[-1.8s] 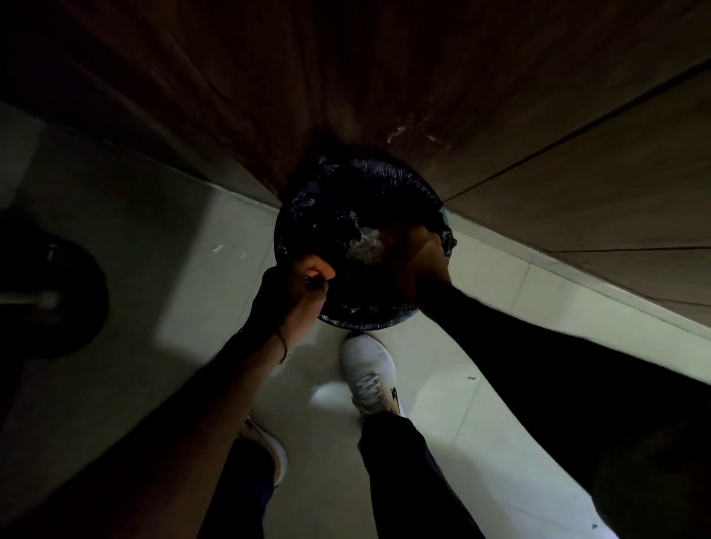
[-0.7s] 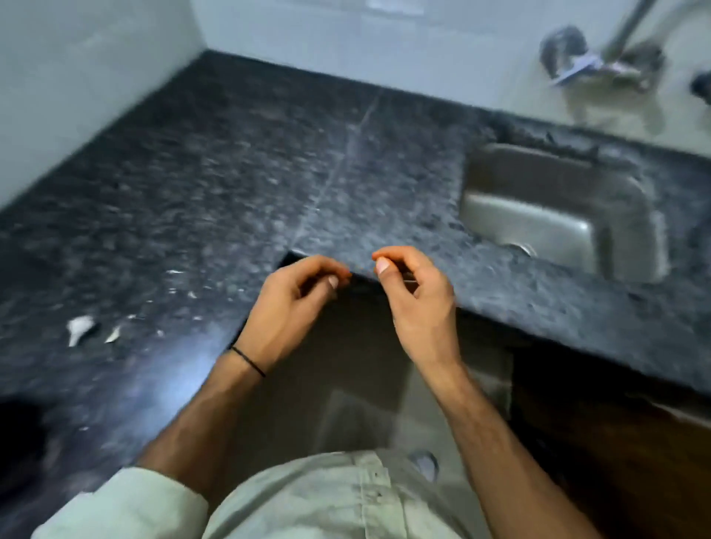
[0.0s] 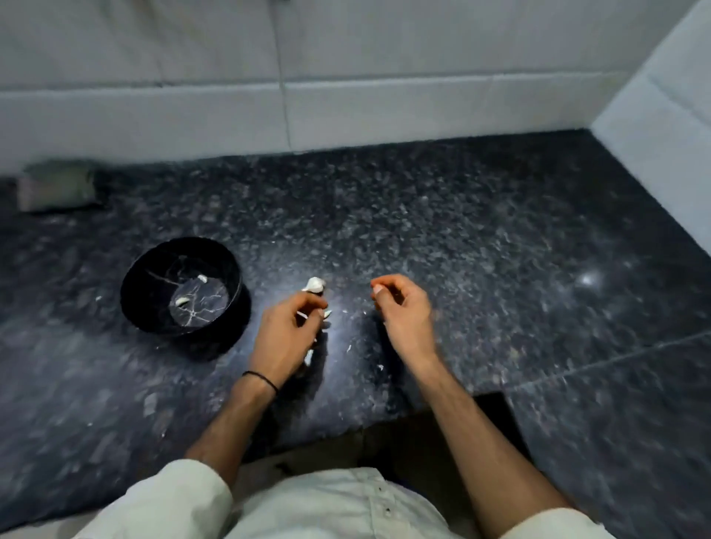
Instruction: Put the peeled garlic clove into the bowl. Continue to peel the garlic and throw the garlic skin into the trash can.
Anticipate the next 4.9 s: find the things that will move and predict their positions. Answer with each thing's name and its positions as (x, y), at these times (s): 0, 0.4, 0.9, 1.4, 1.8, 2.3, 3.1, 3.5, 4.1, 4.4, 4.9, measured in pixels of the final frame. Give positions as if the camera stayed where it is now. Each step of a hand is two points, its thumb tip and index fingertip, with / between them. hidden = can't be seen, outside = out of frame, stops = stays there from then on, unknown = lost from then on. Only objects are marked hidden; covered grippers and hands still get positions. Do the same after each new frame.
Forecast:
garlic bulb: (314, 286) (314, 286) (314, 286) (319, 279) (320, 275) (334, 277) (341, 287) (344, 278) stops
peeled garlic clove: (327, 315) (325, 315) (229, 275) (227, 292) (225, 303) stops
small garlic clove: hidden hidden hidden hidden hidden hidden hidden (352, 278) (350, 285) (351, 297) (356, 300)
left hand: (318, 314)/(328, 312) (331, 317)/(324, 312) (218, 281)/(219, 280) (203, 285)/(211, 276) (324, 285)/(322, 265) (342, 288)/(335, 275) (339, 296)/(336, 270) (347, 286)/(349, 277) (349, 286)/(352, 285) (342, 298)/(346, 298) (347, 303)/(348, 305)
right hand: (378, 288)/(370, 287) (362, 292)/(357, 290) (349, 289)/(348, 287) (322, 281)/(315, 275) (331, 273)/(323, 272) (351, 273)/(347, 278) (359, 278)/(360, 277) (355, 282)/(356, 277) (352, 283)/(352, 286) (350, 296)/(350, 300) (357, 298)/(358, 301)

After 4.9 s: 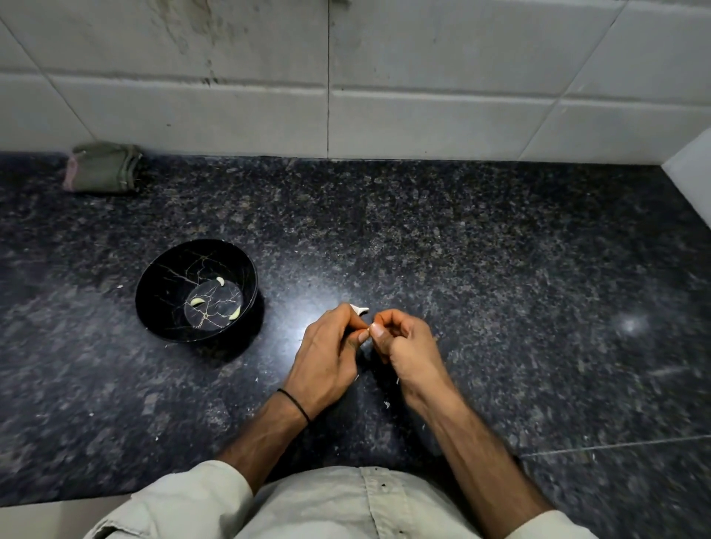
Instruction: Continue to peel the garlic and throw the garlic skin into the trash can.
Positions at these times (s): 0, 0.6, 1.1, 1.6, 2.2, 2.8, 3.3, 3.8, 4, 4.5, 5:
left hand: (359, 332)/(360, 335) (353, 321)/(361, 316) (353, 320)/(363, 320) (361, 321)/(368, 322) (354, 328)/(364, 329) (354, 322)/(359, 330) (352, 319)/(355, 327) (350, 324)/(354, 331) (349, 327)/(353, 333) (355, 324)/(357, 333) (356, 324)/(357, 339)
right hand: (370, 327)/(371, 333) (371, 318)/(364, 319) (367, 322)/(360, 324) (372, 326)/(367, 328) (369, 329)/(366, 334) (370, 329)/(369, 335) (366, 327)/(368, 334) (369, 330)/(363, 331) (370, 332)/(365, 333) (371, 330)/(367, 334) (376, 322)/(382, 341)

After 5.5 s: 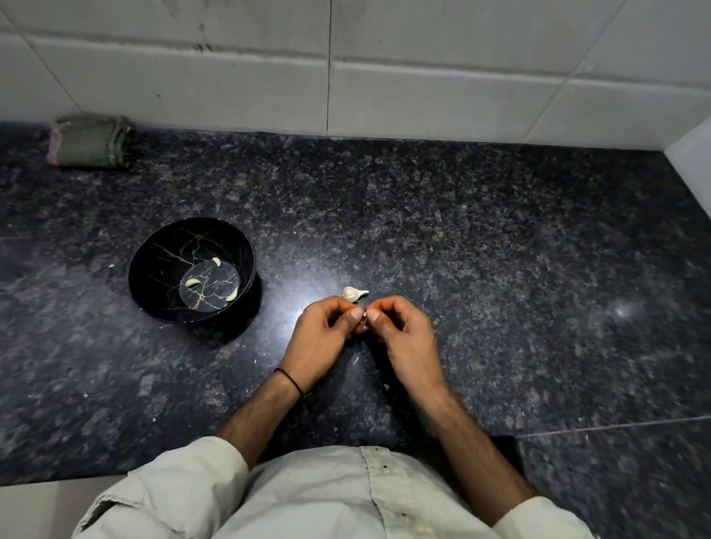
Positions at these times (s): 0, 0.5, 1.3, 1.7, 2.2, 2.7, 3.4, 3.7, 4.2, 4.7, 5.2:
small garlic clove: (364, 316) (363, 319) hidden hidden hidden hidden hidden hidden (363, 322) (352, 334) (363, 329)
left hand: (358, 309)/(364, 319) (359, 315)/(363, 323) (359, 313)/(358, 325) (360, 310)/(361, 325) (360, 316)/(360, 332) (363, 319)/(362, 325) (354, 316)/(364, 309) (363, 322)/(375, 316) (365, 327)/(361, 311) (347, 336)/(351, 330) (358, 332)/(363, 324)
right hand: (370, 311)/(366, 313) (366, 317)/(365, 320) (369, 307)/(370, 328) (361, 307)/(370, 328) (369, 299)/(371, 327) (382, 307)/(374, 321) (377, 314)/(373, 318) (378, 310)/(376, 326) (366, 311)/(358, 313) (360, 328)/(360, 323) (374, 323)/(373, 315)

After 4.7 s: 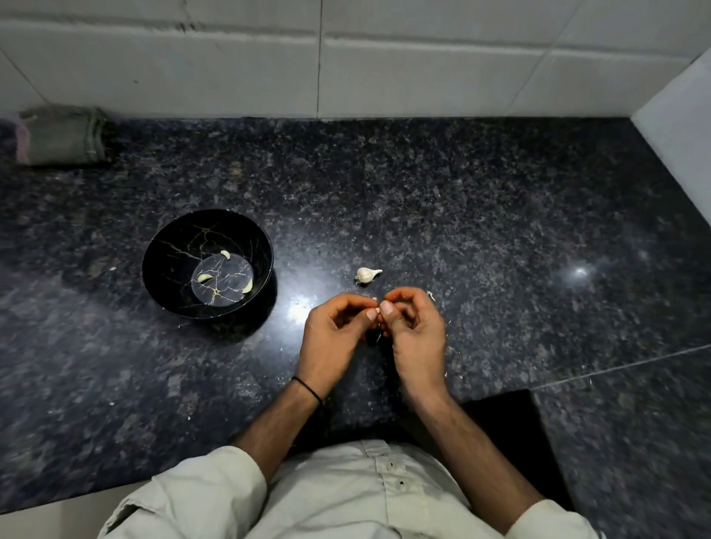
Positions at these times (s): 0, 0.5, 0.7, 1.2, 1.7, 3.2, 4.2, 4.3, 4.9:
small garlic clove: (378, 311) (389, 305) (393, 300) (409, 311) (410, 316) (401, 315) (399, 313) (402, 310) (385, 304)
left hand: (372, 314)/(375, 308) (383, 309)/(387, 300) (386, 302)/(392, 296) (398, 312)/(406, 306) (398, 314)/(406, 310) (395, 315)/(394, 307) (393, 315)/(397, 307) (396, 313)/(398, 305) (378, 307)/(382, 296)
right hand: (385, 305)/(386, 299) (398, 298)/(396, 291) (406, 297)/(400, 292) (418, 306)/(413, 308) (412, 313)/(409, 318) (404, 310)/(402, 311) (402, 302)/(399, 310) (403, 299)/(401, 307) (406, 290)/(403, 294)

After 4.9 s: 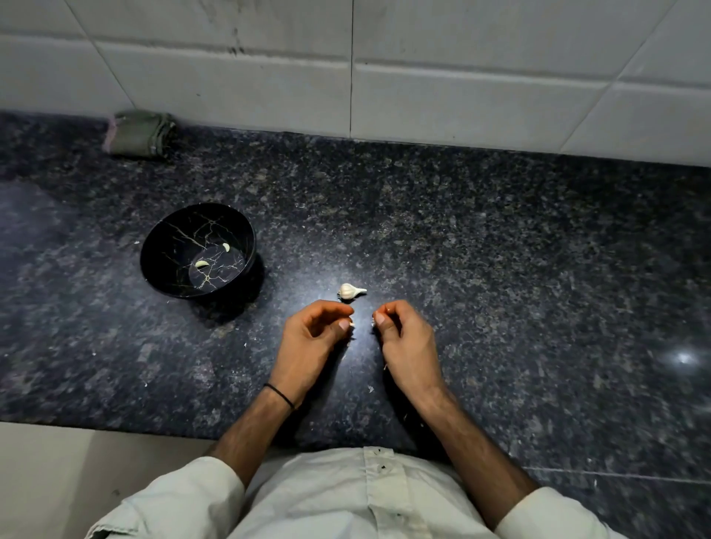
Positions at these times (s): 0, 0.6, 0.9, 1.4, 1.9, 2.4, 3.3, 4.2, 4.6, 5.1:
small garlic clove: (351, 323) (320, 312) (317, 309) (309, 301) (308, 297) stops
garlic skin scraps: (374, 325) (373, 328) (412, 327) hidden hidden hidden hidden hidden (423, 352) (419, 362)
left hand: (345, 325)/(350, 315) (311, 312)/(321, 309) (306, 310)/(318, 304) (301, 301)/(311, 293) (301, 298)/(311, 292) (294, 326)/(307, 315) (341, 348)/(358, 345) (343, 352)/(359, 346) (374, 386)/(376, 371) (375, 368)/(379, 376)
right hand: (381, 315)/(377, 318) (389, 325)/(375, 319) (420, 333)/(413, 307) (377, 323)/(359, 306) (373, 392)/(354, 372) (394, 376)/(383, 369) (385, 376)/(372, 362) (399, 359)/(388, 348) (422, 355)/(429, 340) (420, 360)/(427, 346)

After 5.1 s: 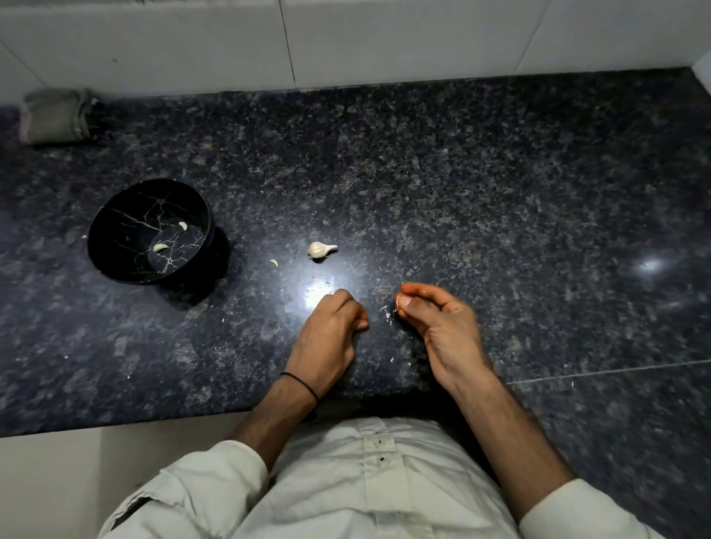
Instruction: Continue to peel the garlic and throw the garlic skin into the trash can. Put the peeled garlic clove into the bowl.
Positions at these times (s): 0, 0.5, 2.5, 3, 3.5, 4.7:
garlic skin scraps: (397, 304) (410, 299) hidden hidden hidden hidden
left hand: (356, 319)/(361, 326) (361, 303)/(360, 307) outside outside outside (422, 396)/(446, 406)
right hand: (398, 303)/(403, 288) (417, 301)/(423, 287) outside outside outside (497, 469)/(476, 462)

